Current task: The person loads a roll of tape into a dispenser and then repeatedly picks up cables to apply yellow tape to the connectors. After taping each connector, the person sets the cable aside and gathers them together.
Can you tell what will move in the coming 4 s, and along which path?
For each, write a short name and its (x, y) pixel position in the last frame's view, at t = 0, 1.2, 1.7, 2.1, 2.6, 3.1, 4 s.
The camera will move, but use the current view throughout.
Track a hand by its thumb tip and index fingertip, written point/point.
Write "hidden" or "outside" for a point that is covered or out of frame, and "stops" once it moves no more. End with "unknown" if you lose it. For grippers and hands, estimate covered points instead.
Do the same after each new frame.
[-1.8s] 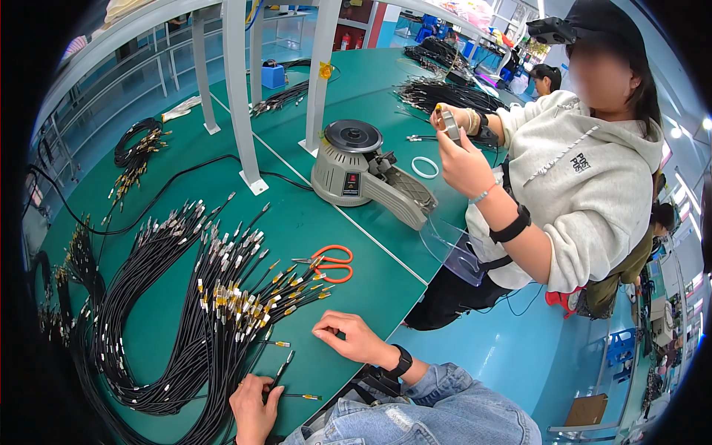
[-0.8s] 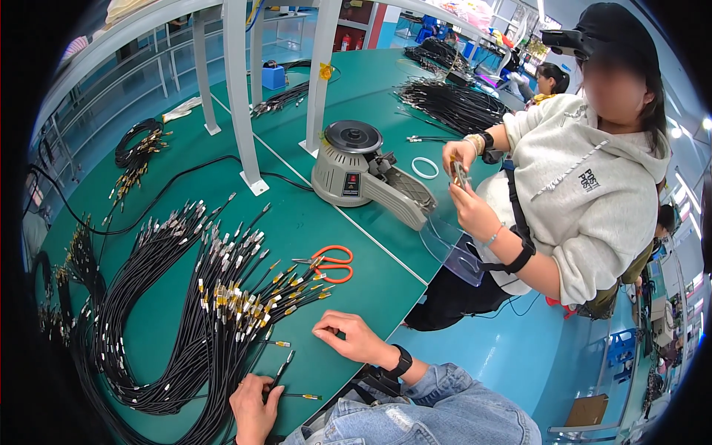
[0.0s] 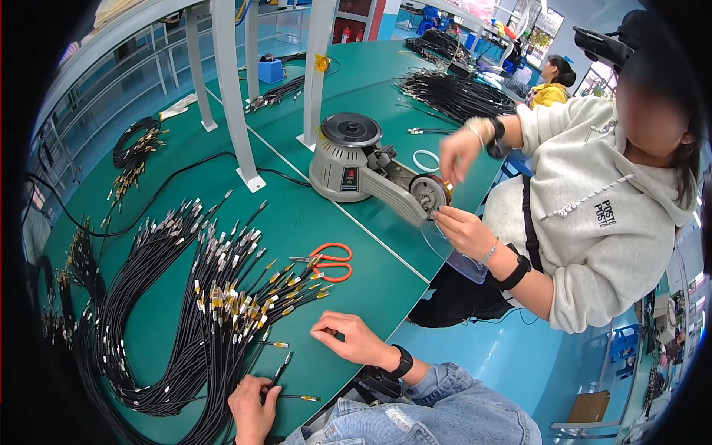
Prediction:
left hand: (276, 392)/(267, 389) (274, 390)/(266, 389) (273, 390)/(265, 389) (273, 391)/(265, 390) (279, 392)/(268, 388) (275, 399)/(263, 388) (311, 142)/(311, 155)
right hand: (316, 335)/(316, 333) (315, 337)/(316, 335) (315, 338)/(315, 335) (316, 339)/(315, 336) (316, 335)/(316, 334) (318, 337)/(318, 336) (342, 316)/(341, 314)

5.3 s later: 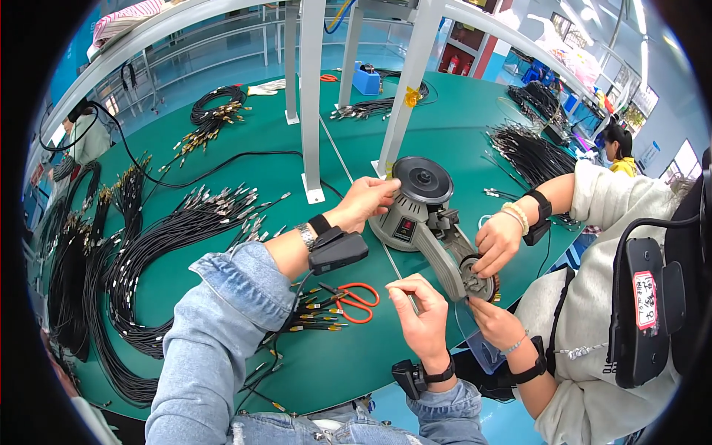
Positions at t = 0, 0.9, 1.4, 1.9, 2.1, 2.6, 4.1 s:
piece of yellow tape: hidden hidden (410, 160) (408, 137) (398, 137) (392, 142) (344, 108)
left hand: (398, 181)/(391, 189) (250, 190)/(255, 201) (226, 232)/(231, 237) (219, 314)/(221, 305) (217, 327)/(219, 317) (217, 331)/(220, 322) (197, 342)/(203, 337)
right hand: (394, 289)/(393, 287) (400, 162)/(398, 165) (406, 156)/(407, 160) (408, 150)/(403, 140) (406, 160)/(397, 140) (404, 167)/(391, 144) (333, 120)/(363, 113)

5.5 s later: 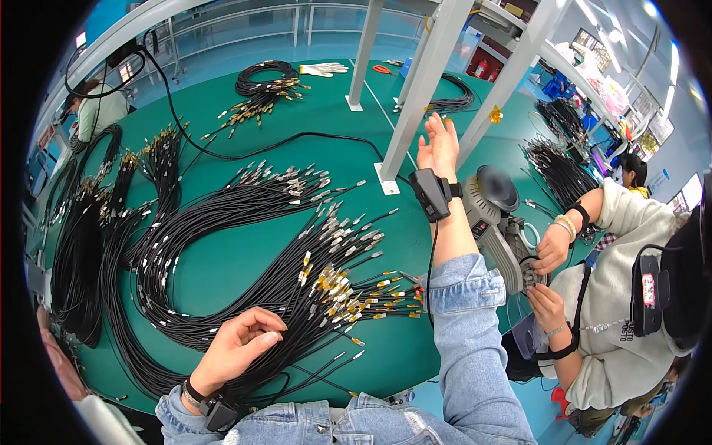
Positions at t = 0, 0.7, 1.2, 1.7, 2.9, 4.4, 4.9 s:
piece of yellow tape: hidden hidden hidden hidden hidden (498, 158) (434, 113)
piece of yellow tape: (429, 109) hidden hidden hidden hidden (409, 119) (409, 119)
right hand: (431, 118)/(448, 120) (482, 188)/(494, 165) (487, 185)/(502, 170) (471, 139)/(484, 136) (408, 113)/(435, 106) (479, 170)/(497, 160) (416, 127)/(437, 118)

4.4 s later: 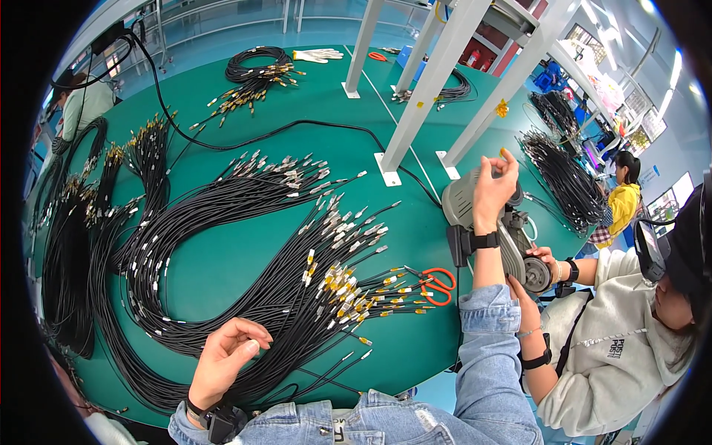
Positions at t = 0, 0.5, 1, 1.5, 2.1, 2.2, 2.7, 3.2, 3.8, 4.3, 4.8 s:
bunch of black cables with yellow-taped connectors: (298, 330) (298, 330) (298, 330) (298, 330) (298, 330) (299, 341) (290, 334) (232, 279) (229, 290) stops
piece of yellow tape: (503, 152) (442, 105) (438, 103) (459, 104) (519, 203) (521, 217) (499, 257) (464, 281) (395, 320) (382, 321) (381, 324)
left hand: (258, 346)/(262, 339) (249, 344)/(254, 339) (249, 345)/(253, 339) (271, 360)/(261, 337) (298, 394)/(288, 343) (293, 391)/(287, 342) (269, 373)/(272, 334) (230, 309)/(218, 270) (365, 338)/(364, 313) (380, 338)/(377, 335) (378, 334)/(376, 332)
right hand: (483, 164)/(501, 154) (422, 117)/(444, 110) (409, 113)/(435, 106) (438, 108)/(457, 103) (522, 225)/(515, 198) (521, 238)/(514, 213) (504, 275)/(498, 252) (470, 299)/(463, 277) (409, 340)/(392, 317) (392, 341)/(382, 318) (388, 332)/(382, 322)

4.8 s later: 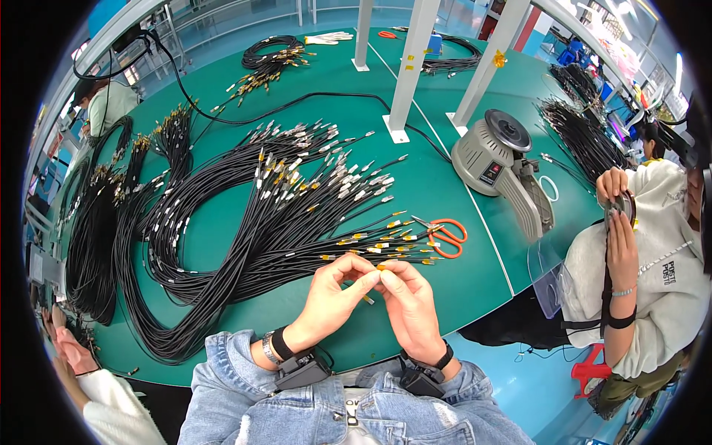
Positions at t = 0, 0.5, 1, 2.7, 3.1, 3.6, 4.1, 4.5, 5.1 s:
single black cable with metal connector: hidden hidden (348, 254) (366, 245) stops
piece of yellow tape: (380, 267) (394, 258) (438, 227) (378, 246) (379, 245) (378, 246) stops
left hand: (376, 277)/(376, 277) (373, 279)/(373, 272) (355, 254)/(354, 242) unknown
right hand: (387, 275)/(382, 265) (400, 266)/(398, 262) (447, 230)/(440, 227) (383, 250)/(381, 250) (384, 250)/(381, 251) (383, 249)/(380, 251) (382, 249)/(379, 251) (380, 249)/(380, 245) (377, 252)/(376, 252)

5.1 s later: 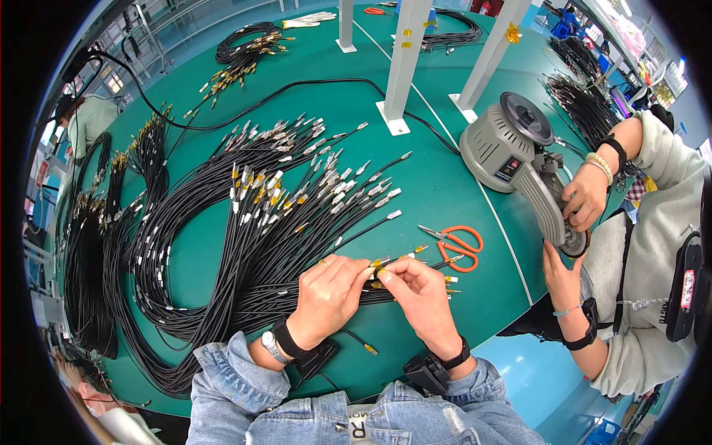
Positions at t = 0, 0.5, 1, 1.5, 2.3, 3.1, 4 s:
single black cable with metal connector: (366, 269) (367, 269) (363, 272) (344, 278) (351, 274) (343, 272) (333, 268)
piece of yellow tape: (376, 267) (376, 267) (371, 270) (351, 275) (357, 268) (349, 266) (338, 264)
left hand: (366, 271)/(364, 265) (366, 269)/(366, 273) (362, 270)/(364, 285) (348, 274)/(349, 292) (352, 277)/(352, 281) (344, 274)/(346, 287) (333, 271)/(332, 279)
right hand: (381, 275)/(380, 274) (381, 274)/(379, 276) (376, 276)/(376, 277) (360, 276)/(355, 266) (361, 280)/(356, 261) (357, 268)/(350, 263) (351, 265)/(344, 267)

